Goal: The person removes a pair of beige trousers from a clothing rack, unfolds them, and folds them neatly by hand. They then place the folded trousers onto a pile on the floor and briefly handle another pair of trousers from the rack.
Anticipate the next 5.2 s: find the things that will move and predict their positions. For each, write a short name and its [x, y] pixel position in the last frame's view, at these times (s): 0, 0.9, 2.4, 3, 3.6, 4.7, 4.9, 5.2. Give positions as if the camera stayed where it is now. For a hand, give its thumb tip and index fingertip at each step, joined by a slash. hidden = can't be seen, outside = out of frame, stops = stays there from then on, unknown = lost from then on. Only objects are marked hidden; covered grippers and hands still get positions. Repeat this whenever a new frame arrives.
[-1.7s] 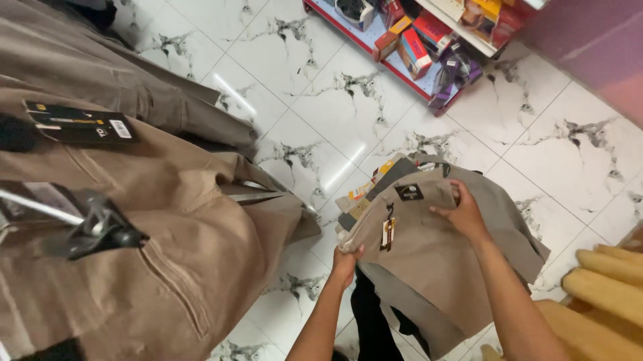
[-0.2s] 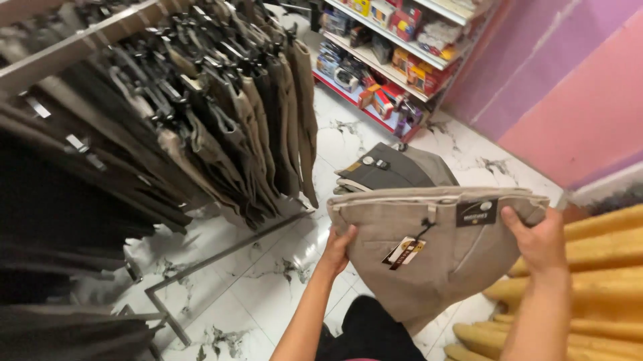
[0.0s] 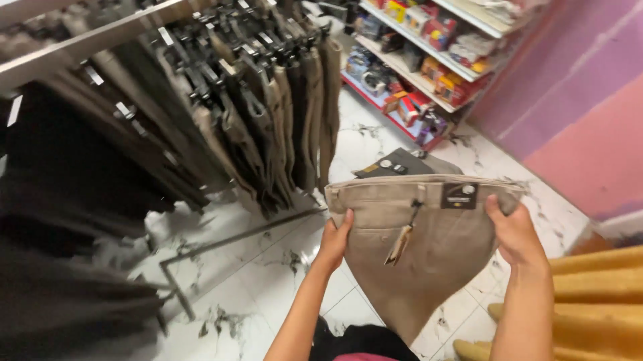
beige trousers with tags: [417, 246] [281, 256] [175, 260] [201, 295] [174, 246] [162, 238] [203, 283] [209, 304]
left hand: [349, 213]/[351, 214] [200, 267]/[204, 258] [96, 282]/[97, 273] [140, 297]/[123, 297] [147, 326]/[147, 337] [151, 323]/[157, 305] [161, 339]/[154, 355] [160, 302]/[163, 303]
right hand: [491, 196]/[484, 193] [338, 214]/[336, 222] [220, 208]/[237, 208] [226, 238]/[241, 228] [252, 260]/[245, 261] [244, 246]/[228, 248] [258, 256]/[244, 253] [239, 242]/[235, 238]

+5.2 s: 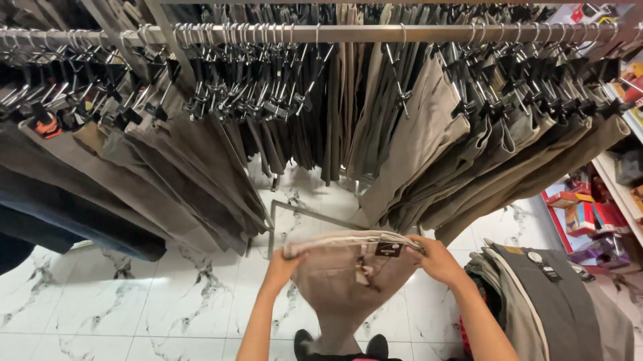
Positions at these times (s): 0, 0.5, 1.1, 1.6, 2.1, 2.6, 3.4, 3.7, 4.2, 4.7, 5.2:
beige trousers with tags: [349, 281] [373, 202] [354, 292] [376, 217] [349, 286] [353, 268] [359, 218] [367, 227] [365, 261] stops
left hand: [309, 252]/[306, 254] [322, 250]/[324, 234] [314, 256]/[314, 260] [317, 269]/[317, 240] [299, 249]/[293, 248] [311, 258]/[311, 256] [367, 255]/[356, 231] [360, 248]/[352, 225] [318, 250]/[326, 243] [304, 253]/[302, 241] [304, 234]/[298, 226]
right hand: [407, 247]/[399, 240] [440, 242]/[434, 234] [412, 259]/[404, 251] [450, 248]/[436, 246] [416, 263]/[417, 262] [387, 254]/[386, 245] [380, 268]/[362, 243] [373, 269]/[357, 244] [420, 256]/[467, 211] [423, 265]/[439, 253] [437, 236]/[439, 232]

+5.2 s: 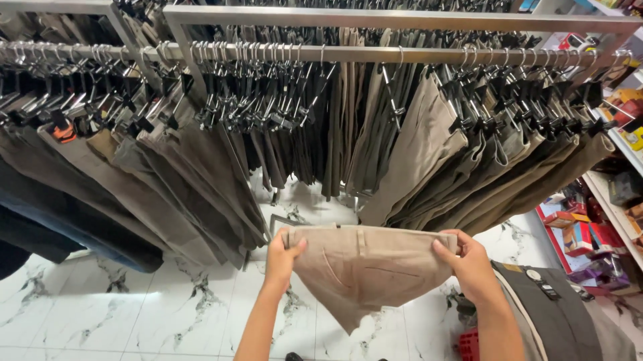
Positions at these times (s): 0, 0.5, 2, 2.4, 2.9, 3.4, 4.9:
beige trousers with tags: [364, 271] [350, 281] [347, 274] [351, 253] [353, 299] [374, 220] [365, 272]
left hand: [305, 241]/[299, 233] [302, 269]/[299, 241] [306, 230]/[305, 225] [303, 284]/[307, 275] [311, 269]/[296, 277] [292, 254]/[300, 243] [311, 268]/[312, 259]
right hand: [434, 243]/[436, 240] [427, 255]/[436, 263] [426, 237]/[413, 224] [425, 287]/[408, 279] [418, 275]/[414, 279] [460, 247]/[461, 245] [445, 273]/[432, 265]

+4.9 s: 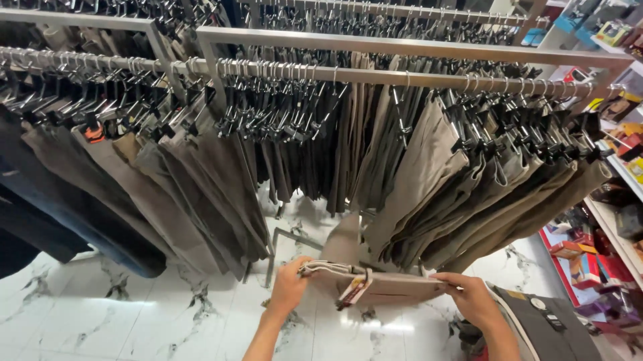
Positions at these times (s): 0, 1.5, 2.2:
beige trousers with tags: [367, 281] [355, 265] [355, 248]
left hand: [314, 274]/[315, 265] [299, 238]/[301, 234] [315, 243]/[310, 235]
right hand: [446, 287]/[433, 278] [434, 258]/[435, 240] [426, 246]/[420, 247]

